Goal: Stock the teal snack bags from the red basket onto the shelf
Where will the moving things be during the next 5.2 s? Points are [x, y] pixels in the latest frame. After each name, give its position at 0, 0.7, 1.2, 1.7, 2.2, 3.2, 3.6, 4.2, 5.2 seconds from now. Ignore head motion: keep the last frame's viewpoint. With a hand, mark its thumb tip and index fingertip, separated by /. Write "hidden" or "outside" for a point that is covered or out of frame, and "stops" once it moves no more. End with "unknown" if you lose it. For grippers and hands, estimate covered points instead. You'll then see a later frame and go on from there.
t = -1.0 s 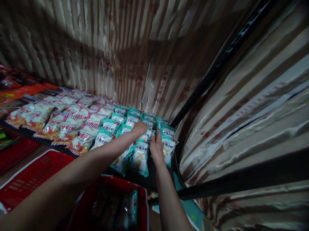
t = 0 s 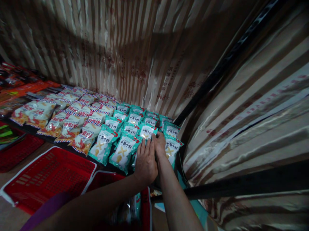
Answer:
teal snack bag: [143, 160] [146, 159] [147, 159] [148, 160] [149, 159] [151, 156] [149, 152] stops
teal snack bag: [147, 134] [150, 133] [151, 132] stops
left hand: [153, 159]/[153, 143] [151, 149]/[150, 135] [153, 145]/[145, 132] [153, 145]/[146, 132] [152, 145]/[147, 132] [155, 145]/[151, 134] [153, 152]/[146, 138] [154, 134]/[144, 128] [151, 135]/[144, 128]
right hand: [154, 133]/[154, 132] [158, 134]/[157, 133] [157, 132]/[159, 130] [155, 130]/[157, 128] [156, 130]/[161, 127] [156, 168]/[158, 159] [152, 167]/[157, 158] [153, 167]/[157, 158] [152, 163]/[158, 155]

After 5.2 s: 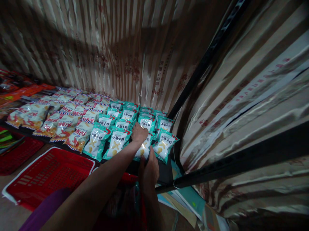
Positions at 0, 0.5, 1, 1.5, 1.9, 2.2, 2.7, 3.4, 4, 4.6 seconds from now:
left hand: [144, 129]/[138, 124] [143, 129]/[138, 124] [143, 130]/[137, 124] [143, 129]/[137, 123] [144, 134]/[134, 125] [145, 141]/[135, 130] [142, 149]/[137, 137] [135, 181]/[138, 166] [164, 164]/[162, 151] [164, 157]/[159, 145]
right hand: [145, 156]/[151, 148] [140, 155]/[147, 146] [145, 156]/[149, 146] [144, 155]/[149, 145] [145, 157]/[148, 145] [146, 157]/[148, 145] [145, 158]/[147, 148] [158, 161]/[162, 151] [164, 159]/[167, 148] [165, 157]/[167, 145]

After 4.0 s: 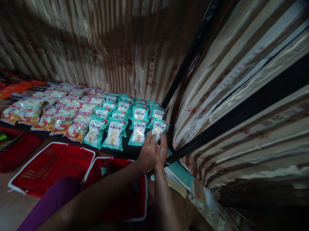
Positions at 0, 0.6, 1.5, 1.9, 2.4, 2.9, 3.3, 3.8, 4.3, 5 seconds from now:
teal snack bag: [157, 132] [157, 129] [157, 129] [157, 129] [156, 131] [156, 129] [158, 127] [158, 128] [156, 126] [157, 126]
left hand: [157, 146]/[156, 136] [157, 141]/[153, 132] [157, 142]/[152, 133] [157, 142]/[154, 132] [154, 140]/[152, 132] [156, 139]/[155, 133] [157, 138]/[157, 130] [156, 139]/[156, 131] [152, 131]/[153, 127] [149, 129]/[150, 127]
right hand: [158, 143]/[161, 134] [159, 141]/[160, 131] [159, 142]/[161, 132] [159, 141]/[163, 131] [157, 141]/[160, 131] [157, 139]/[161, 131] [158, 138]/[163, 129] [158, 138]/[162, 128] [152, 130]/[153, 124] [157, 123]/[156, 119]

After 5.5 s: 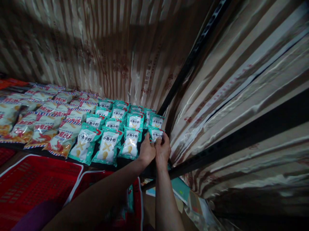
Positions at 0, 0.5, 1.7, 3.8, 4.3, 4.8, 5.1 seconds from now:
teal snack bag: [156, 137] [157, 131] [155, 133] [150, 137] stops
teal snack bag: hidden hidden hidden hidden hidden [94, 224] outside
left hand: [153, 142]/[150, 133] [154, 135]/[149, 128] [150, 137]/[146, 130] unknown
right hand: [160, 138]/[163, 132] [162, 132]/[166, 128] [160, 137]/[165, 132] unknown

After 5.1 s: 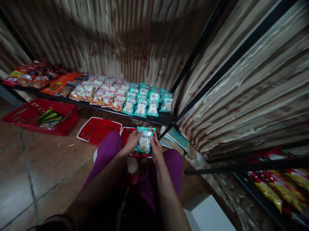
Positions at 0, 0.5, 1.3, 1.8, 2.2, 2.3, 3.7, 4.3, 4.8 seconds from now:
teal snack bag: [144, 140] [146, 143] [150, 144] [150, 145] [144, 135] [142, 134] [143, 131] [147, 134] [147, 132]
left hand: [143, 132]/[142, 134] [146, 132]/[144, 134] [149, 139]/[147, 137] [149, 142]/[147, 140] [143, 132]/[141, 134] [142, 130]/[140, 133] [144, 132]/[143, 130] [147, 135]/[147, 131] [143, 133]/[144, 128]
right hand: [151, 138]/[150, 135] [155, 137]/[153, 134] [160, 135]/[159, 136] [159, 134]/[158, 135] [154, 136]/[152, 134] [151, 138]/[151, 135] [150, 140]/[150, 135] [153, 140]/[155, 135] [148, 140]/[151, 133]

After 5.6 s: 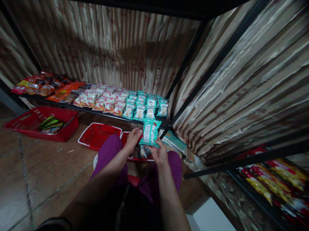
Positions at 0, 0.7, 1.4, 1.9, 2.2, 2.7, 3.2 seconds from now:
teal snack bag: [150, 133] [145, 134] [145, 140] [150, 139] [151, 139] [144, 132] [144, 133]
left hand: [142, 131]/[141, 129] [143, 123]/[141, 127] [144, 127]/[142, 130] [146, 138]/[145, 139] [147, 140]/[145, 141] [142, 134]/[141, 137] [141, 135]/[140, 137]

